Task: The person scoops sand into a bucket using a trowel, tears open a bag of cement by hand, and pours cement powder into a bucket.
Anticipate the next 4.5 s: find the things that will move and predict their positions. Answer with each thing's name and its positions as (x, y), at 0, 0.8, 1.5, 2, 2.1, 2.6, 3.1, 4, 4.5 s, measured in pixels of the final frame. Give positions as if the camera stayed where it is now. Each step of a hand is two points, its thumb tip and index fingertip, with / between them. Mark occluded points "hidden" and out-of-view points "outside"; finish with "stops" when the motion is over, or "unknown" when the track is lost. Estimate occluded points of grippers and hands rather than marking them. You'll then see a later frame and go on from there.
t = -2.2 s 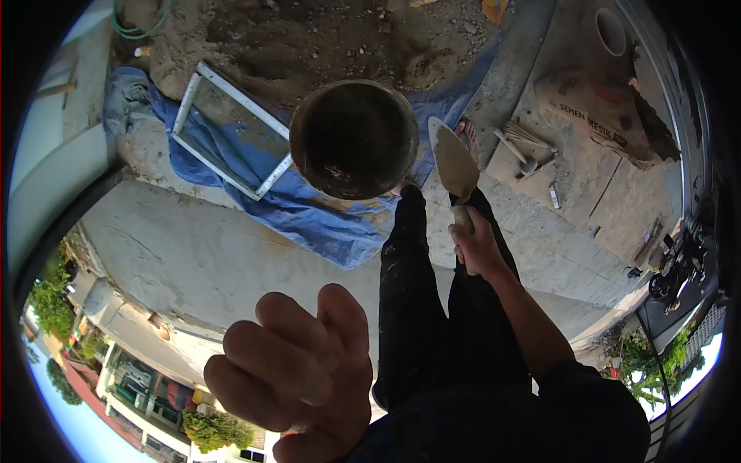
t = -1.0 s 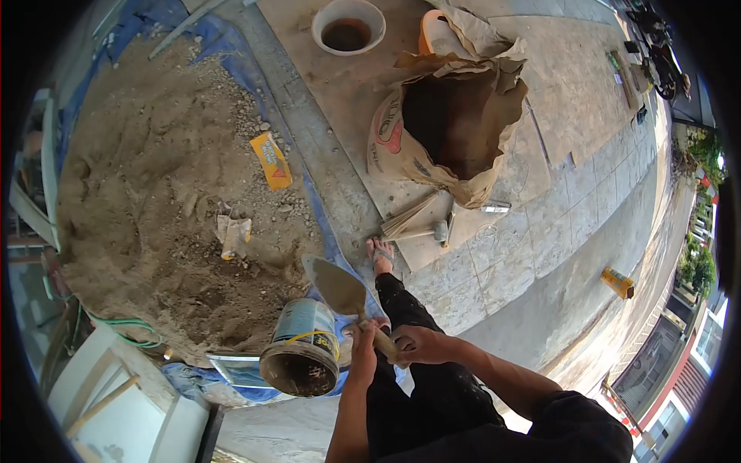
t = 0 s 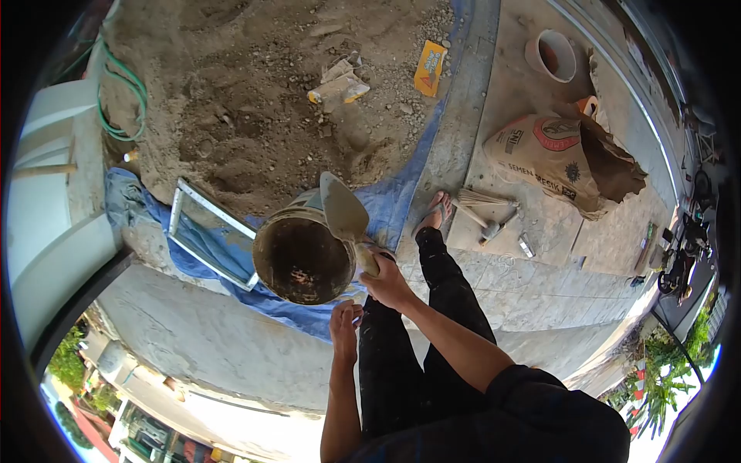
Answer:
wooden-handled trowel: (348, 220) (351, 143) (351, 143) (351, 143) (351, 143) (351, 143) (351, 143) hidden hidden
brown paper cement bag: (564, 162) (564, 162) (564, 162) (567, 174) (566, 174) (561, 168) (575, 160) (583, 167) (553, 143)
torn brown paper bag top: hidden hidden hidden hidden hidden hidden (594, 240) (553, 216) (526, 178)
left hand: (348, 304)/(353, 299) (379, 317)/(379, 314) (598, 162)/(594, 159) (600, 139)/(604, 137) (598, 140)/(605, 141) (596, 148)/(595, 152) (605, 152)/(601, 150) (592, 213)/(584, 213) (619, 172)/(617, 172)
right hand: (361, 273)/(366, 270) (494, 259)/(492, 250) (623, 166)/(622, 162) (602, 159)/(599, 159) (602, 156)/(599, 158) (608, 181)/(602, 186) (598, 247)/(592, 251) (580, 197)/(565, 204) (552, 178)/(540, 179)

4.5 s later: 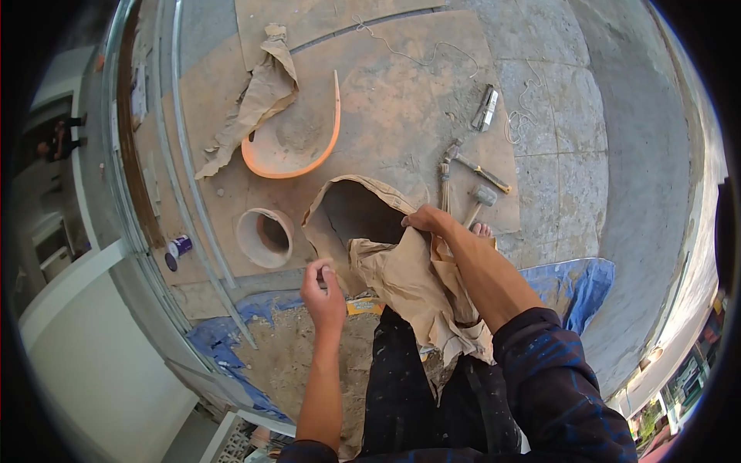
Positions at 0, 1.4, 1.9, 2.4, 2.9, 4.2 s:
brown paper cement bag: (357, 226) (356, 214) (359, 207) (374, 215) (372, 233) (372, 233)
torn brown paper bag top: (428, 303) (420, 313) (410, 309) (394, 312) (427, 312) (250, 232)
left hand: (328, 266)/(331, 260) (419, 213)/(423, 212) (430, 211)/(433, 213) (430, 204)/(433, 202) (319, 360)/(318, 351) (236, 450)/(249, 441)
right hand: (400, 229)/(410, 222) (428, 219)/(433, 222) (430, 219)/(429, 228) (467, 260)/(465, 270) (427, 334)/(437, 328) (176, 441)/(195, 429)

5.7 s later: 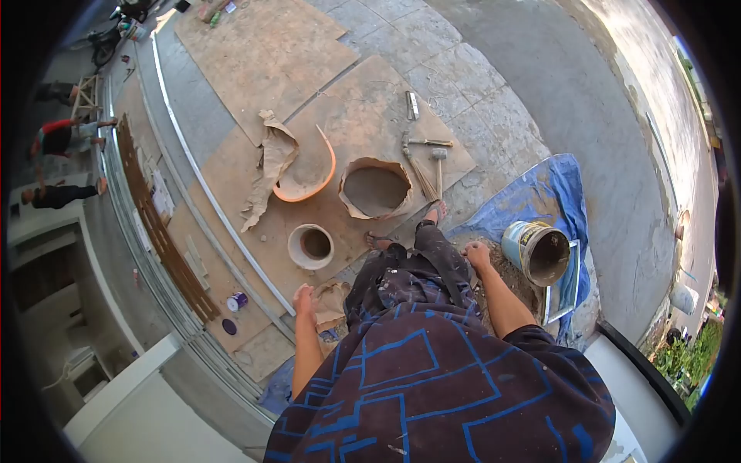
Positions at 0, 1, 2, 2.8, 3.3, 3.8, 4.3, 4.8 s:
brown paper cement bag: (375, 189) (375, 189) (372, 224) (373, 222) (376, 196) (382, 196) (394, 195) (384, 221)
left hand: (307, 282)/(306, 280) (334, 176)/(330, 175) (341, 172)/(348, 176) (334, 176)/(341, 180) (336, 180)/(344, 183) (342, 179)/(349, 181) (353, 181)/(359, 185) (359, 176)/(365, 180)
right hand: (466, 243)/(464, 243) (418, 204)/(427, 193) (409, 191)/(409, 199) (400, 196)/(400, 187) (387, 221)/(390, 223) (402, 219)/(405, 222) (421, 195)/(419, 199) (423, 194)/(415, 198)

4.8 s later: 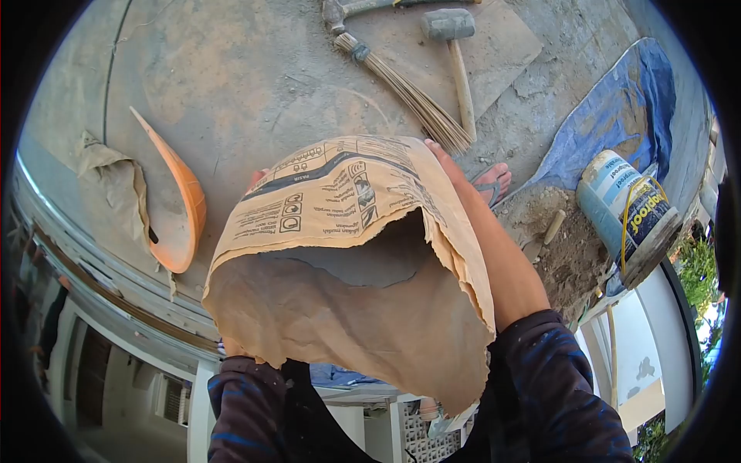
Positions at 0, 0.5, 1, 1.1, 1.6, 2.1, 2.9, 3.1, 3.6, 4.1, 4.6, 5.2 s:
brown paper cement bag: (353, 260) (359, 263) (359, 265) (359, 264) (373, 268) (387, 314) (606, 358) (606, 340) (635, 303) (635, 297) (651, 314) (636, 265)
left hand: (245, 175)/(267, 168) (248, 189)/(269, 182) (256, 199)/(277, 193) (259, 199)/(279, 194) (277, 200)/(297, 199) (274, 240)/(297, 235) (681, 279)/(660, 289) (673, 271)/(654, 284) (668, 218)/(652, 228) (674, 229)/(657, 229) (687, 264)/(675, 254) (690, 222)/(670, 214)
right hand: (427, 136)/(408, 145) (425, 138)/(408, 145) (429, 143)/(429, 154) (423, 147)/(433, 156) (424, 142)/(408, 152) (462, 182)/(431, 189) (605, 344)/(601, 330) (594, 335)/(589, 319) (620, 316)/(613, 304) (602, 310)/(590, 297) (614, 312)/(609, 297) (601, 317)/(589, 301)

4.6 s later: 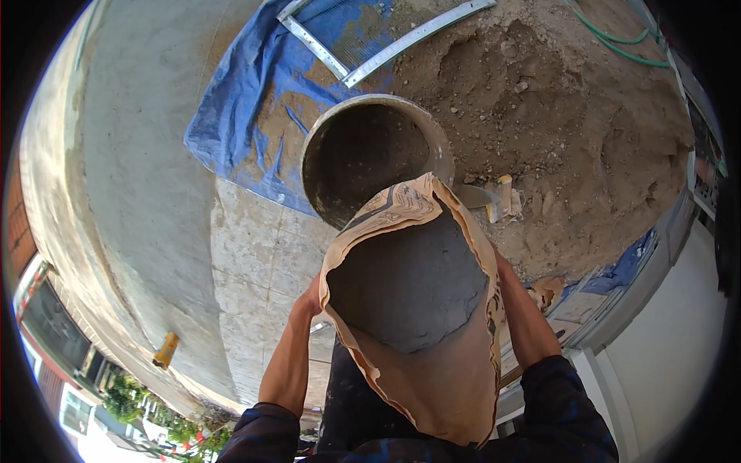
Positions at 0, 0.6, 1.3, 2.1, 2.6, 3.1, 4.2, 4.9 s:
brown paper cement bag: (413, 299) (394, 266) (391, 245) (388, 243) (376, 253) (402, 287) (395, 288) (392, 307)
left hand: (333, 258)/(346, 249) (318, 291)/(336, 287) (315, 270)/(334, 271) (303, 240)/(330, 237) (314, 252)/(331, 247) (342, 273)/(359, 274) (322, 292)/(344, 292) (335, 304)/(352, 295)
right hand: (475, 222)/(458, 225) (474, 249)/(461, 253) (470, 238)/(459, 241) (464, 219)/(448, 223) (463, 246)/(444, 247) (485, 284)/(467, 283) (478, 267)/(460, 271) (481, 292)/(463, 291)

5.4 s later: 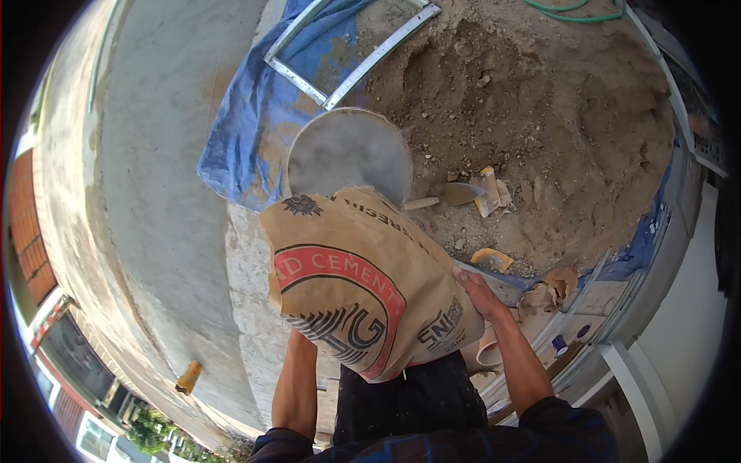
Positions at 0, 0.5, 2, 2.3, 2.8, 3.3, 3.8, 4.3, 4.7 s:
brown paper cement bag: (368, 281) (383, 278) (343, 279) (340, 284) (348, 270) (364, 266) (359, 250) (362, 244) (359, 240)
left hand: (322, 268)/(337, 266) (329, 268)/(340, 274) (312, 274)/(327, 278) (307, 286)/(322, 289) (311, 237)/(328, 241) (311, 236)/(316, 246) (313, 228)/(313, 238) (310, 216)/(316, 234) (311, 211)/(314, 221)
right hand: (456, 266)/(444, 270) (456, 263)/(442, 266) (419, 265)/(422, 265) (415, 281)/(415, 271) (423, 268)/(419, 270) (424, 269)/(414, 269) (417, 247)/(412, 245) (409, 232)/(415, 227) (403, 217)/(409, 215)

